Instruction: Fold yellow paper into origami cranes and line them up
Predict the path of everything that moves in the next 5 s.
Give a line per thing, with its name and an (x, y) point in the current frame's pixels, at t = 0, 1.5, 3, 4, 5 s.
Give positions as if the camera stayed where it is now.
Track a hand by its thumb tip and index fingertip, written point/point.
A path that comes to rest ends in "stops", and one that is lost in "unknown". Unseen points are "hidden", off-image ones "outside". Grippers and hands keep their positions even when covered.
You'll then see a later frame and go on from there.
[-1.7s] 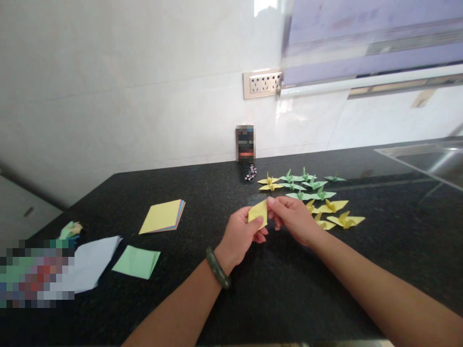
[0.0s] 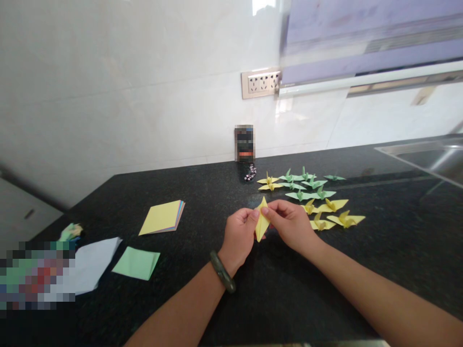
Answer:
partly folded yellow origami paper: (262, 219) (264, 224) (264, 216) (268, 212) (256, 219)
left hand: (259, 209)/(261, 221) (264, 214)/(263, 225) (270, 217)/(268, 231) (265, 217)/(264, 227) (252, 203)/(264, 213)
right hand: (262, 209)/(263, 215) (265, 205)/(267, 216) (260, 212)/(267, 216) (271, 197)/(277, 213) (260, 220)/(256, 210)

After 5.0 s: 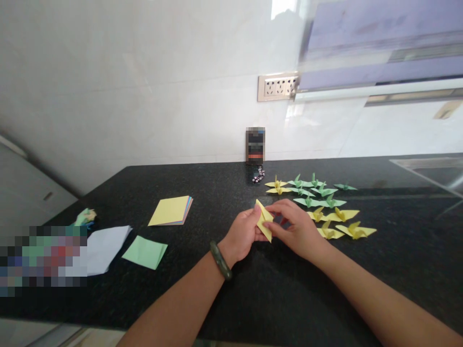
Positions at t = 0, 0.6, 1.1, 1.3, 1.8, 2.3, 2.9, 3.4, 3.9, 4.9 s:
partly folded yellow origami paper: (264, 221) (267, 213) (267, 215) (267, 215) (267, 214) (268, 212) (269, 210) (267, 208) (270, 212) (270, 217)
left hand: (261, 205)/(272, 216) (266, 209)/(274, 219) (279, 221)/(280, 219) (278, 220)/(280, 216) (277, 222)/(282, 220) (278, 218)/(276, 216) (263, 208)/(274, 210) (262, 206)/(274, 209) (263, 206)/(276, 207) (267, 210)/(272, 217)
right hand: (268, 222)/(264, 212) (275, 210)/(276, 218) (278, 210)/(268, 202) (276, 212)/(267, 205) (276, 211)/(272, 211) (276, 213)/(274, 223) (274, 216)/(267, 214) (272, 220)/(260, 216) (272, 226)/(263, 221) (274, 207)/(277, 212)

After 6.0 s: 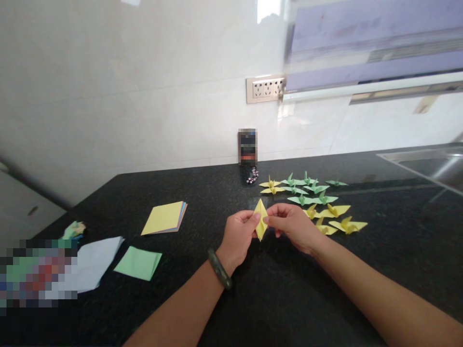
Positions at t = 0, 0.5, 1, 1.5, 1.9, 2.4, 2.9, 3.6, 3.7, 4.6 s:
partly folded yellow origami paper: (260, 220) (265, 225) (269, 231) (260, 213) (261, 216) (265, 221) (266, 221) (263, 218) (263, 218) (267, 218)
left hand: (263, 213)/(265, 219) (269, 217)/(269, 225) (273, 227)/(271, 230) (261, 214)/(257, 216) (266, 217)/(256, 200) (269, 225)/(266, 212) (267, 227)/(267, 208) (267, 221)/(262, 200) (267, 221)/(263, 200) (266, 226)/(267, 205)
right hand: (263, 220)/(265, 219) (264, 213)/(267, 217) (267, 210)/(261, 216) (263, 215)/(267, 217) (267, 212)/(266, 218) (271, 212)/(269, 217) (274, 205)/(268, 212) (267, 209)/(261, 213) (267, 209)/(261, 213) (269, 214)/(267, 212)

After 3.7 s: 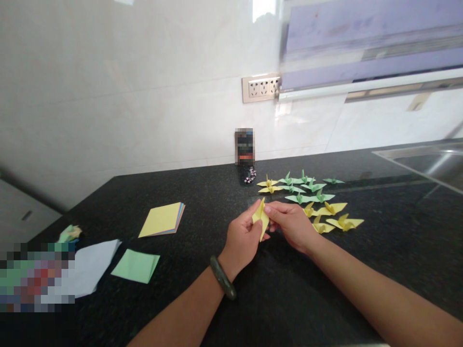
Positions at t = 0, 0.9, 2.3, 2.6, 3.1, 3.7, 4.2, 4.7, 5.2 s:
partly folded yellow origami paper: (261, 218) (264, 218) (264, 220) (264, 220) (264, 219) (264, 220) (262, 225) (263, 226) (267, 230)
left hand: (265, 220)/(261, 200) (264, 226)/(265, 205) (266, 223)/(262, 201) (264, 224)/(263, 203) (262, 225)/(264, 203) (268, 224)/(268, 210) (267, 218)/(265, 224) (269, 216)/(267, 225) (272, 224)/(269, 230)
right hand: (265, 208)/(259, 212) (267, 214)/(265, 212) (266, 207)/(261, 209) (265, 207)/(261, 207) (265, 207)/(262, 208) (267, 204)/(266, 212) (263, 210)/(263, 217) (260, 216)/(260, 219) (274, 198)/(276, 205)

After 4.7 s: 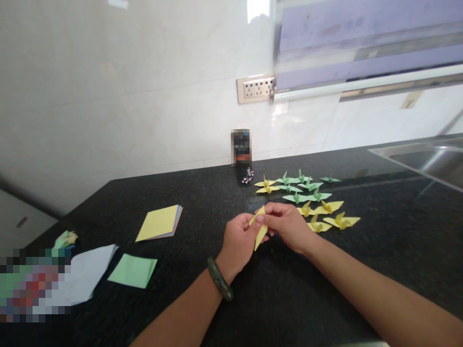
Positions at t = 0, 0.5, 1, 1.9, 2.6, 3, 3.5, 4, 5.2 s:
left hand: (265, 216)/(264, 226) (269, 224)/(266, 231) (268, 222)/(265, 228) (259, 215)/(261, 221) (263, 219)/(267, 223) (267, 223)/(271, 225) (270, 226)/(270, 235) (272, 228)/(268, 236) (260, 218)/(261, 224)
right hand: (257, 217)/(257, 220) (270, 198)/(273, 205) (262, 205)/(268, 221) (259, 213)/(263, 217) (260, 212)/(263, 215) (261, 209)/(266, 220) (261, 209)/(267, 220) stops

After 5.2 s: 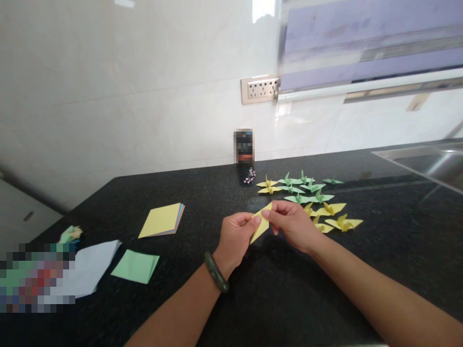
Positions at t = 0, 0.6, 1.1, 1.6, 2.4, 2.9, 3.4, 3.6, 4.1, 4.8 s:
partly folded yellow origami paper: (261, 222) (262, 219) (270, 203) (262, 217) (254, 232) (253, 221) (256, 223) (257, 221) (252, 214) (248, 212)
left hand: (262, 217)/(263, 224) (269, 224)/(265, 228) (250, 206)/(249, 216) (259, 214)/(258, 221) (259, 233)/(257, 244) (258, 222)/(253, 233) (252, 222)/(250, 234) (253, 219)/(249, 232) (249, 204)/(263, 208) (237, 199)/(247, 204)
right hand: (264, 211)/(272, 221) (259, 218)/(264, 221) (272, 199)/(281, 207) (260, 213)/(265, 217) (258, 226)/(261, 234) (257, 222)/(265, 234) (255, 225)/(266, 235) (258, 221)/(270, 232) (252, 218)/(261, 234) (255, 218)/(256, 231)

